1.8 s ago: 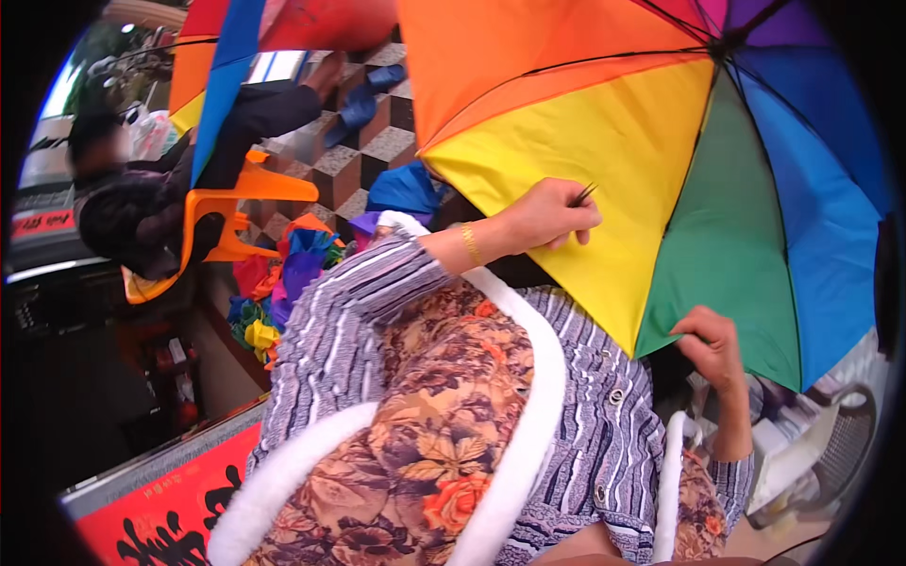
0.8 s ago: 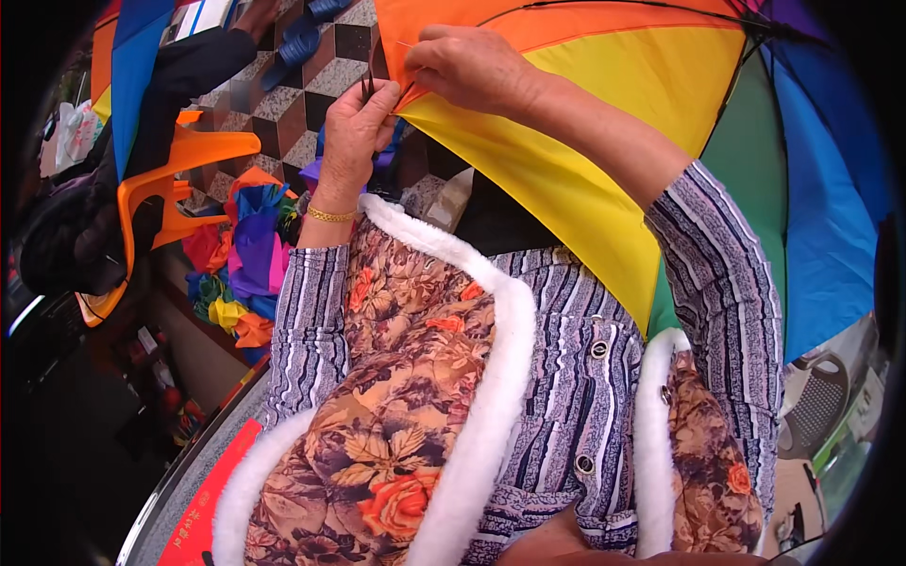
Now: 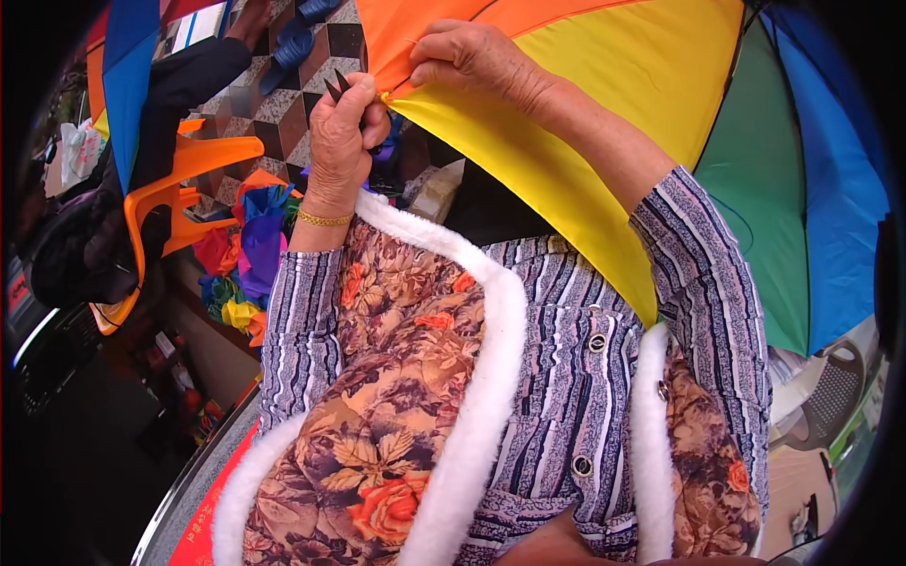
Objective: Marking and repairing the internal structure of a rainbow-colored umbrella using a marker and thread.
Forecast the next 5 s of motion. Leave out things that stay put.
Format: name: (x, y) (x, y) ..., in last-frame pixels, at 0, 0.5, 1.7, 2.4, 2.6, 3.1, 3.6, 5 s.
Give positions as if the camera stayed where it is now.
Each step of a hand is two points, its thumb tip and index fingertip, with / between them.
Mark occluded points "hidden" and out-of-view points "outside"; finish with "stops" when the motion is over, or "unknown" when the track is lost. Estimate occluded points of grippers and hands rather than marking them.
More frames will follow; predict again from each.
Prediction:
rainbow umbrella: (651, 113) (646, 119) (632, 75) (665, 78) (661, 70) (693, 59) (672, 45) (649, 52)
small black thread snips: (338, 88) (369, 101) (434, 24) (503, 79) (496, 62) outside outside outside
needle with blue thread: (413, 44) hidden (645, 122) (684, 143) (686, 144) (749, 98) (718, 80) (683, 83)
left hand: (365, 81)/(375, 89) (400, 99)/(403, 101) (449, 30)/(421, 9) (496, 83)/(490, 61) (501, 70)/(493, 52) outside outside outside
right hand: (418, 74)/(419, 63) (420, 67)/(425, 56) (658, 167)/(658, 162) (701, 149)/(692, 141) (705, 147)/(696, 142) (793, 42)/(786, 31) (719, 7)/(715, 4) (681, 9)/(688, 16)

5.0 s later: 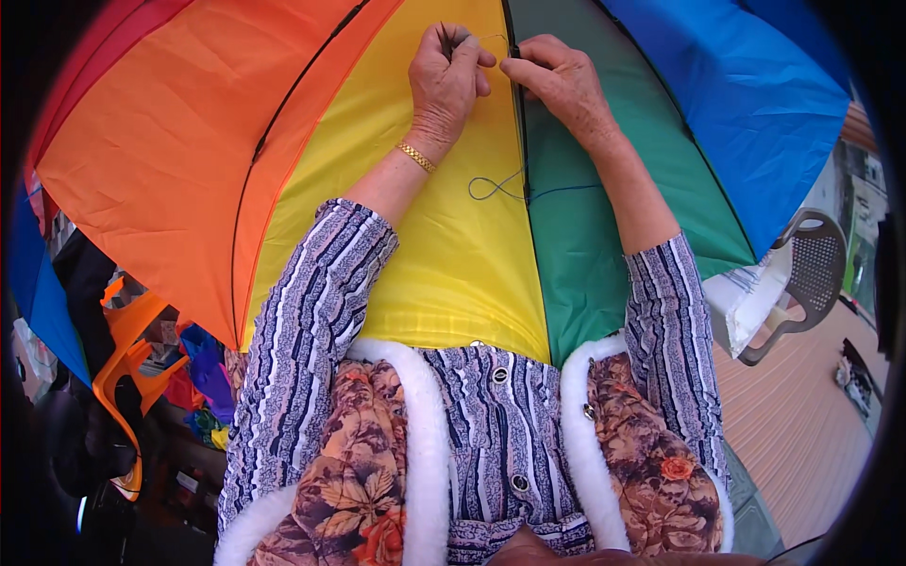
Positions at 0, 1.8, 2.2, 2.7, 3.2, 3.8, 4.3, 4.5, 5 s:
rainbow umbrella: (467, 149) (472, 152) (490, 137) (489, 141) (490, 142) (493, 146) (494, 153) stops
small black thread snips: (447, 42) (455, 37) (471, 29) (475, 29) (476, 30) (470, 29) (465, 36) stops
needle with blue thread: (517, 163) hidden (563, 44) (551, 46) (616, 61) (634, 78) (633, 86) (643, 89) (632, 88)
left hand: (470, 38)/(468, 43) (486, 35)/(483, 39) (500, 31)/(496, 35) (503, 29)/(494, 25) (504, 30)/(499, 30) (491, 33)/(487, 39) (487, 40)/(484, 45) stops

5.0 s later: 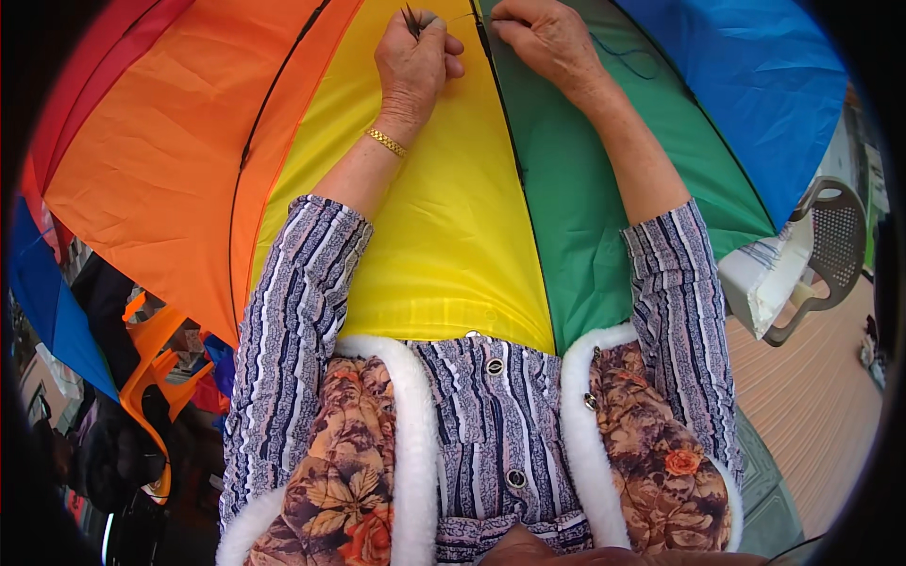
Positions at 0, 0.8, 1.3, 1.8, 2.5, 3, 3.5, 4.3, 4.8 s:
rainbow umbrella: (456, 141) (446, 137) (435, 141) (433, 148) (462, 116) (448, 115) (588, 193) (618, 192) (608, 200)
small black thread snips: (413, 24) (411, 15) (407, 20) (432, 11) outside (452, 18) (642, 85) (657, 96) (664, 102)
needle with blue thread: (602, 51) (598, 44) (590, 45) (481, 31) (608, 17) (597, 15) (704, 145) (714, 160) (721, 184)
left hand: (440, 22)/(439, 27) (436, 11)/(434, 19) (430, 15)/(428, 23) (445, 5)/(436, 11) (475, 3)/(466, 12) (479, 22)/(454, 11) (647, 83)/(633, 73) (678, 83)/(672, 83) (663, 119)/(656, 111)
right hand: (503, 21)/(504, 21) (502, 24)/(502, 24) (490, 31)/(490, 23) (501, 11)/(498, 8) outside (836, 110)/(837, 101) (838, 224)/(834, 219) (686, 144)/(679, 138) unknown

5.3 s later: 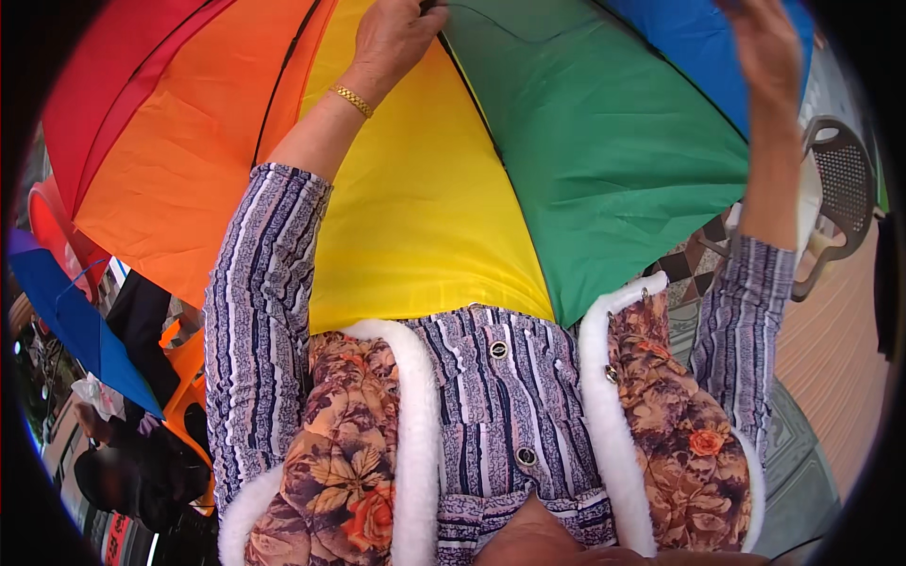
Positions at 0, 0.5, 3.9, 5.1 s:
rainbow umbrella: (439, 120) (440, 108) (436, 123) (235, 156)
small black thread snips: (426, 6) hidden (391, 17) (333, 251)
needle with blue thread: (552, 35) (573, 21) (600, 43) hidden
left hand: (436, 4)/(431, 4) outside (415, 35)/(398, 40) (345, 271)/(344, 275)
right hand: outside (445, 4)/(442, 8) unknown

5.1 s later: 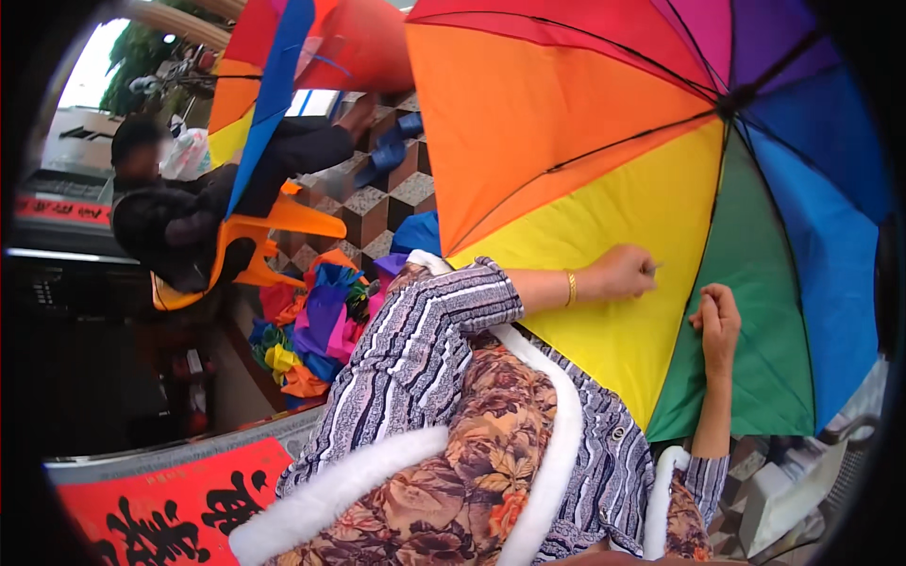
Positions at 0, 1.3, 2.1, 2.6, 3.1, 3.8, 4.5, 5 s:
rainbow umbrella: (665, 177) (656, 186) (658, 182) (644, 193) (703, 179) (722, 214) (720, 252) (724, 251)
small black thread snips: (655, 267) (627, 292) (630, 287) (620, 294) (658, 273) (670, 301) (621, 191) (638, 222)
needle with blue thread: hidden hidden (746, 357) (735, 364) (782, 364) (778, 359) (774, 354) (791, 355)
left hand: (651, 282)/(644, 283) (628, 309)/(621, 310) (631, 304)/(625, 305) (622, 309)/(615, 310) (662, 291)/(655, 294) (673, 305)/(669, 308) (624, 201)/(611, 185) (638, 228)/(633, 215)
right hand: (709, 297)/(703, 294) (702, 311)/(696, 309) (705, 305)/(700, 304) (694, 312)/(689, 311) (730, 298)/(725, 294) (736, 311)/(732, 310) (746, 302)/(742, 300) (747, 301)/(745, 299)

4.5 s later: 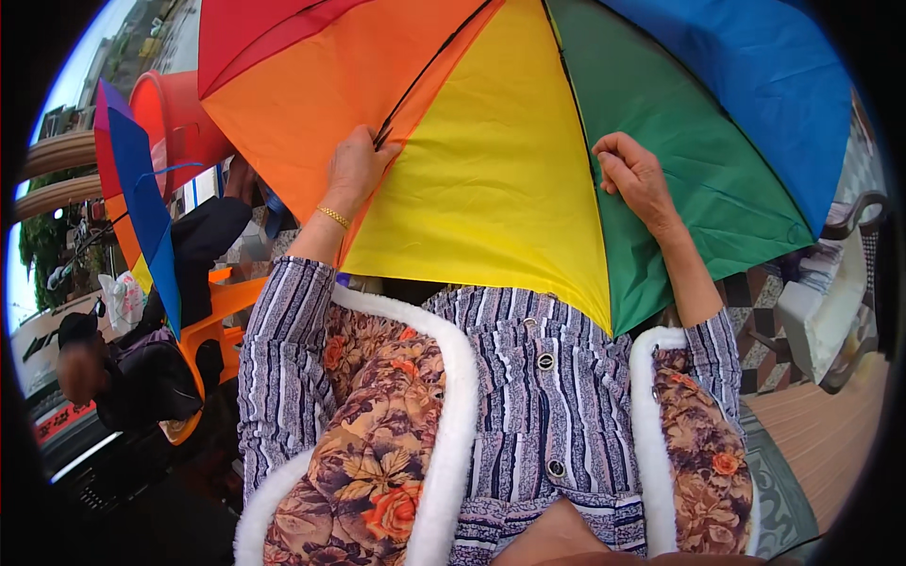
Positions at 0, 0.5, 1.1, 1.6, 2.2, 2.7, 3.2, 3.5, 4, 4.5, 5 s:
rainbow umbrella: (531, 120) (537, 115) (529, 118) (525, 108) (540, 111) (403, 115) (367, 88) (361, 88) (321, 42) (315, 42) (440, 58)
small black thread snips: (381, 139) (413, 157) (407, 161) (403, 159) (415, 154) (344, 200) (326, 211) (325, 221) (295, 210) (305, 259) (380, 187)
needle with blue thread: (687, 198) (717, 185) (712, 190) (717, 189) (723, 187) (661, 244) (661, 249) (661, 260) (689, 307) (715, 366) hidden
left hand: (389, 146)/(369, 141) (415, 163)/(403, 154) (413, 163)/(399, 157) (410, 160)/(396, 153) (422, 156)/(408, 151) (343, 204)/(331, 199) (324, 216)/(314, 213) (322, 224)/(312, 222) (300, 223)/(288, 221) (306, 263)/(290, 258) (364, 197)/(363, 197)

